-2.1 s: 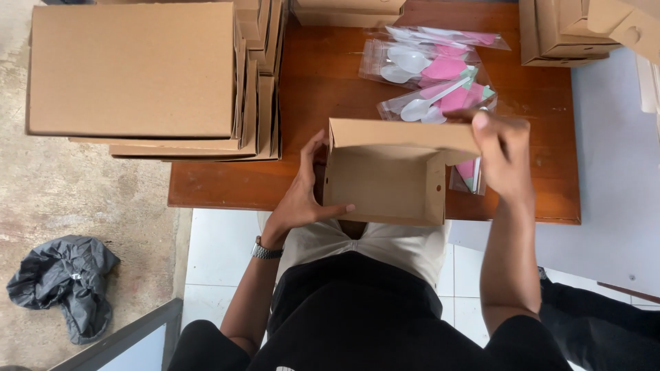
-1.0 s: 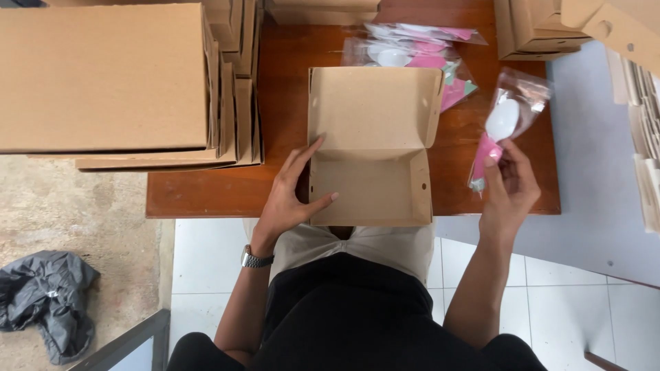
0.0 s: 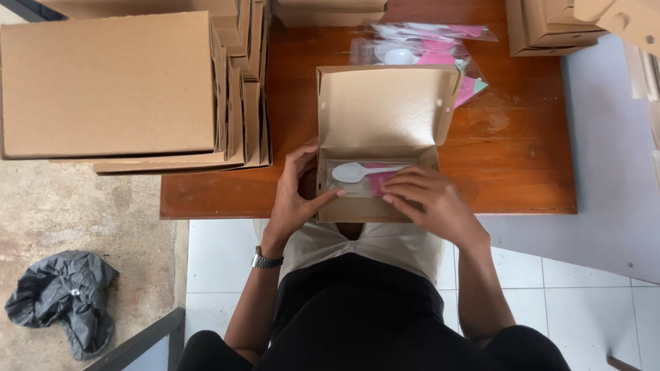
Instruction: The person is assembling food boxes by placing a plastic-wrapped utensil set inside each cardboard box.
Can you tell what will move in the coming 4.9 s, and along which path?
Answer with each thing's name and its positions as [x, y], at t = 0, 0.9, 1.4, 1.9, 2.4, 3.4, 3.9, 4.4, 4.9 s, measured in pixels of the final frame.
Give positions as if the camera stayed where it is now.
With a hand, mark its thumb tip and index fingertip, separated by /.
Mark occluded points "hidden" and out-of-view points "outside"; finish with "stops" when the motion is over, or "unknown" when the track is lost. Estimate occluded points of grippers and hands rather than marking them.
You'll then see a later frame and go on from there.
brown cardboard food box: [379, 155] [379, 146] [383, 164] [374, 161] [377, 157] [378, 159] [368, 136] [329, 127] [322, 112]
wrapped spoon with pink napkin: [369, 178] [374, 160] hidden hidden hidden hidden hidden hidden hidden
left hand: [345, 195]/[317, 144] [312, 141]/[317, 130] [294, 147]/[320, 138] [321, 178]/[316, 134] [330, 174]/[316, 132] [344, 193]/[313, 127] [336, 174]/[328, 161] [348, 187]/[351, 169] [343, 180]/[347, 168]
right hand: [393, 197]/[391, 187] [462, 144]/[441, 130] [480, 168]/[445, 133] [416, 189]/[418, 138] [409, 178]/[413, 141] [396, 205]/[419, 147] [374, 208]/[405, 149] [368, 199]/[373, 162] [367, 196]/[369, 165]

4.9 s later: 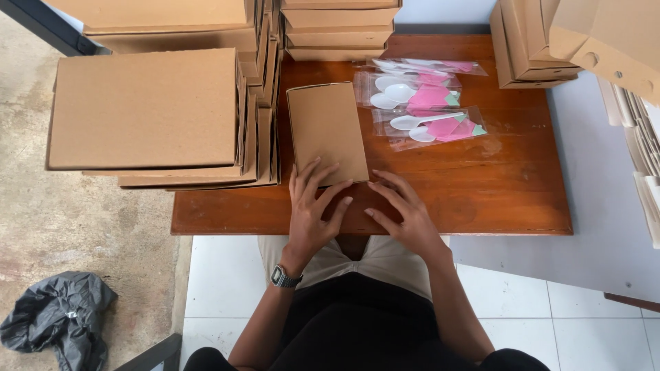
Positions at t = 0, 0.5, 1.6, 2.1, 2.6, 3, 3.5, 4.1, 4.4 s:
wrapped spoon with pink napkin: hidden hidden hidden hidden outside outside outside [448, 124] [446, 118]
left hand: [345, 197]/[350, 185] [345, 194]/[345, 177] [353, 195]/[350, 178] [350, 197]/[349, 185] [360, 204]/[353, 210] [359, 203]/[352, 209] stops
right hand: [368, 212]/[370, 183] [426, 190]/[430, 161] outside outside outside outside outside [492, 135]/[496, 117] [480, 177]/[491, 144]

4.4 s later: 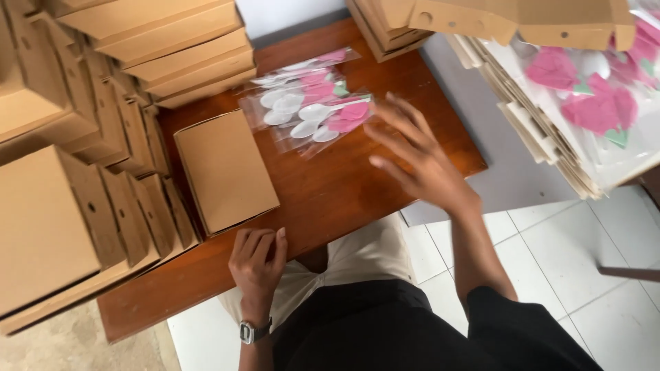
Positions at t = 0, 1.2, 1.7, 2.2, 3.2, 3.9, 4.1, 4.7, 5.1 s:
wrapped spoon with pink napkin: hidden outside [301, 168] [289, 173] [291, 176] [312, 190] [271, 195] [285, 183] [364, 145]
left hand: [280, 228]/[277, 237] [283, 228]/[280, 237] [319, 232]/[306, 203] [291, 214]/[286, 204] [296, 223]/[281, 201] [303, 223]/[279, 196] [306, 227]/[289, 198] [303, 212]/[288, 190] [326, 212]/[312, 187]
right hand: [374, 164]/[367, 133] outside [358, 204]/[348, 200] [308, 205]/[309, 194] [318, 225]/[317, 203] [320, 195]/[325, 191] [308, 216]/[301, 203] [319, 203]/[316, 193] [373, 157]/[378, 135]

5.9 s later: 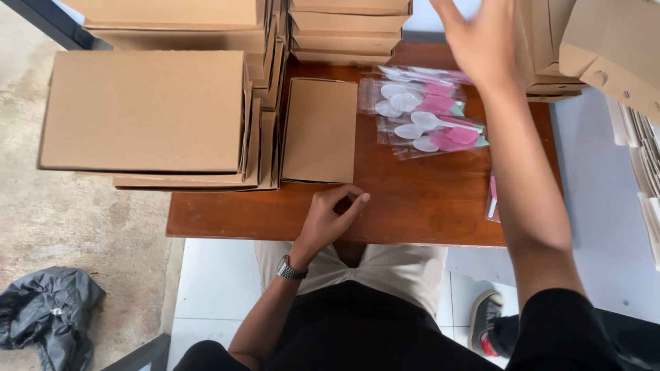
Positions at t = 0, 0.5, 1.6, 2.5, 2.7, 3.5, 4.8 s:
wrapped spoon with pink napkin: [493, 191] [493, 191] [493, 191] [493, 191] [493, 191] hidden [538, 187]
brown cardboard food box: hidden hidden [416, 205] [397, 217] [402, 219] [397, 213] [392, 215]
left hand: [367, 201]/[365, 201] [346, 186]/[346, 198] [409, 260]/[351, 197] [356, 256]/[330, 190] [360, 259]/[338, 176] [359, 277]/[359, 199] [361, 250]/[350, 189]

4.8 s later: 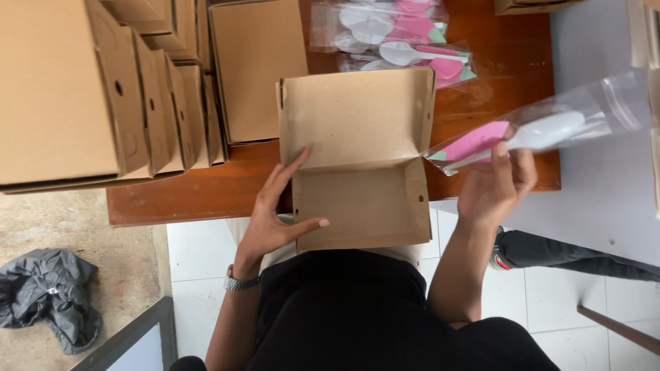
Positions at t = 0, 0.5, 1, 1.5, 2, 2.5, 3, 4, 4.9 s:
wrapped spoon with pink napkin: [531, 132] [379, 185] [340, 198] [349, 195] [349, 195] [349, 195] [349, 195] [349, 195] hidden
left hand: [328, 224]/[308, 154] [319, 212]/[302, 156] [324, 239]/[293, 155] [306, 197]/[299, 172] [292, 176]/[272, 150] [287, 179]/[281, 154] [272, 183]/[277, 162] [271, 192]/[273, 168] [303, 237]/[289, 167]
right hand: [502, 148]/[501, 148] [388, 191]/[395, 175] [349, 230]/[348, 195] [455, 139]/[453, 142] [431, 158]/[433, 142] [419, 165]/[426, 148] [451, 178]/[427, 149] [456, 220]/[430, 155] [432, 208]/[433, 157]

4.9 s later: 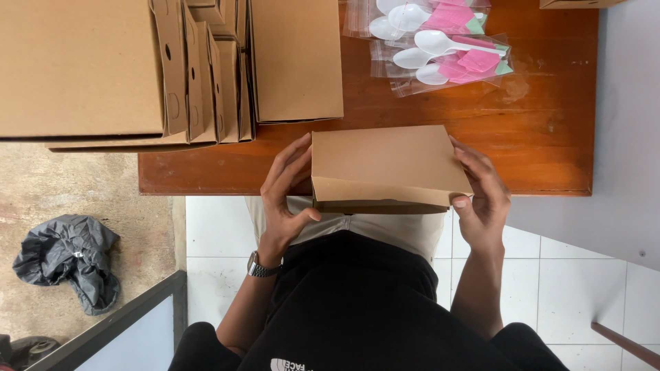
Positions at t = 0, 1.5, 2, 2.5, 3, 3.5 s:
brown cardboard food box: [385, 168] [398, 161] [412, 149] [403, 161] [394, 198] [414, 182]
left hand: [324, 217]/[315, 149] [354, 202]/[338, 164] [373, 207]/[365, 169] [350, 194]/[337, 141] [369, 209]/[343, 136] [379, 222]/[377, 221]
right hand: [456, 199]/[461, 150] [410, 220]/[433, 177] [380, 203]/[386, 185] [374, 231]/[370, 200] [411, 236]/[449, 190] [453, 179]/[464, 160]

